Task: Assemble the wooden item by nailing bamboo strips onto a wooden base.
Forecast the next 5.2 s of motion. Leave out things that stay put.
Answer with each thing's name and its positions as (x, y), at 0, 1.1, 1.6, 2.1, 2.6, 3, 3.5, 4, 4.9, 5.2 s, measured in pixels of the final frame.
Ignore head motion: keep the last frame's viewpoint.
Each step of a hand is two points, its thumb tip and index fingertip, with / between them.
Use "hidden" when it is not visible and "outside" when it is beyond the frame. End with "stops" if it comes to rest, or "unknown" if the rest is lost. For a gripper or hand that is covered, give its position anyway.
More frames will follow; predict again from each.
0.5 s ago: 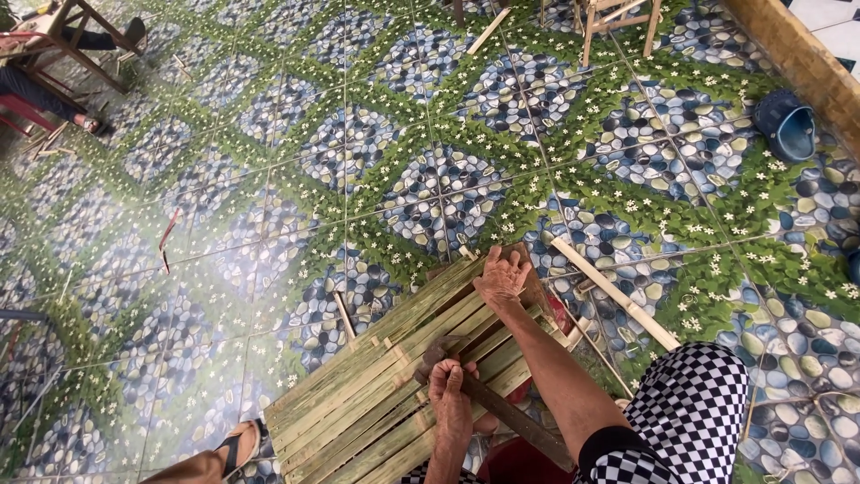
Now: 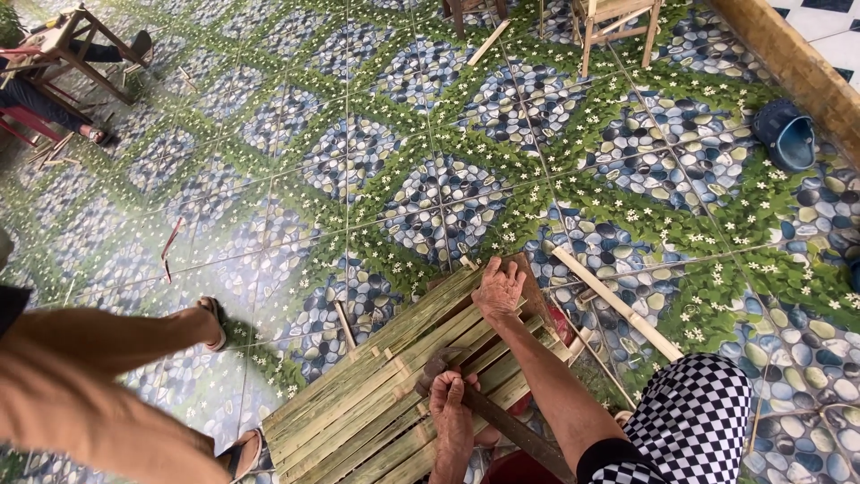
right hand: (476, 290)/(497, 257) (497, 294)/(499, 266) (491, 289)/(495, 256) (488, 291)/(492, 253) (490, 290)/(489, 261) (522, 280)/(525, 266) (557, 385)/(562, 341) (558, 384)/(562, 349) (561, 382)/(561, 349) (563, 385)/(569, 350)

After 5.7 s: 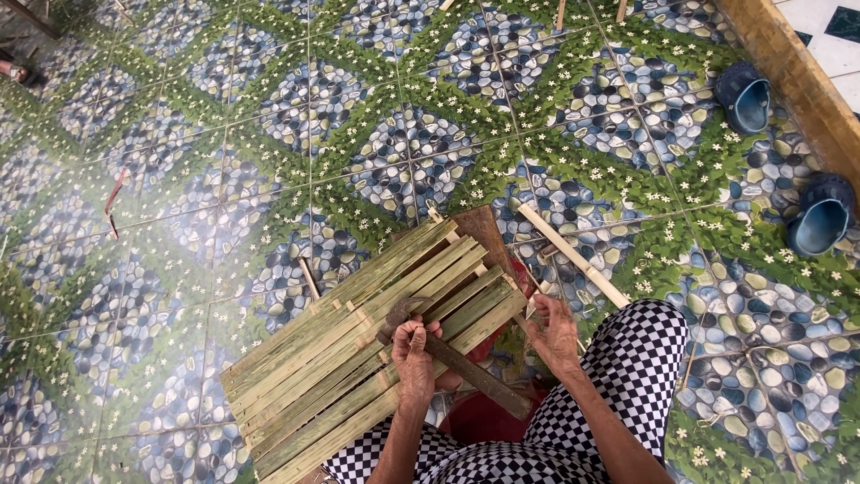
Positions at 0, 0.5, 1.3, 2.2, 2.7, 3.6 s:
claw hammer: (445, 354) (447, 352) (530, 322) (537, 329) (544, 329) (588, 329)
left hand: (420, 329)/(420, 330) (426, 331)/(424, 329) (482, 343)/(484, 342) (517, 356)/(515, 350) (520, 351)/(519, 358) (468, 311)/(470, 309)
right hand: (530, 319)/(538, 297) (476, 371)/(480, 350) (513, 355)/(517, 343) (520, 363)/(524, 345) (529, 362)/(532, 345) (573, 353)/(579, 333)

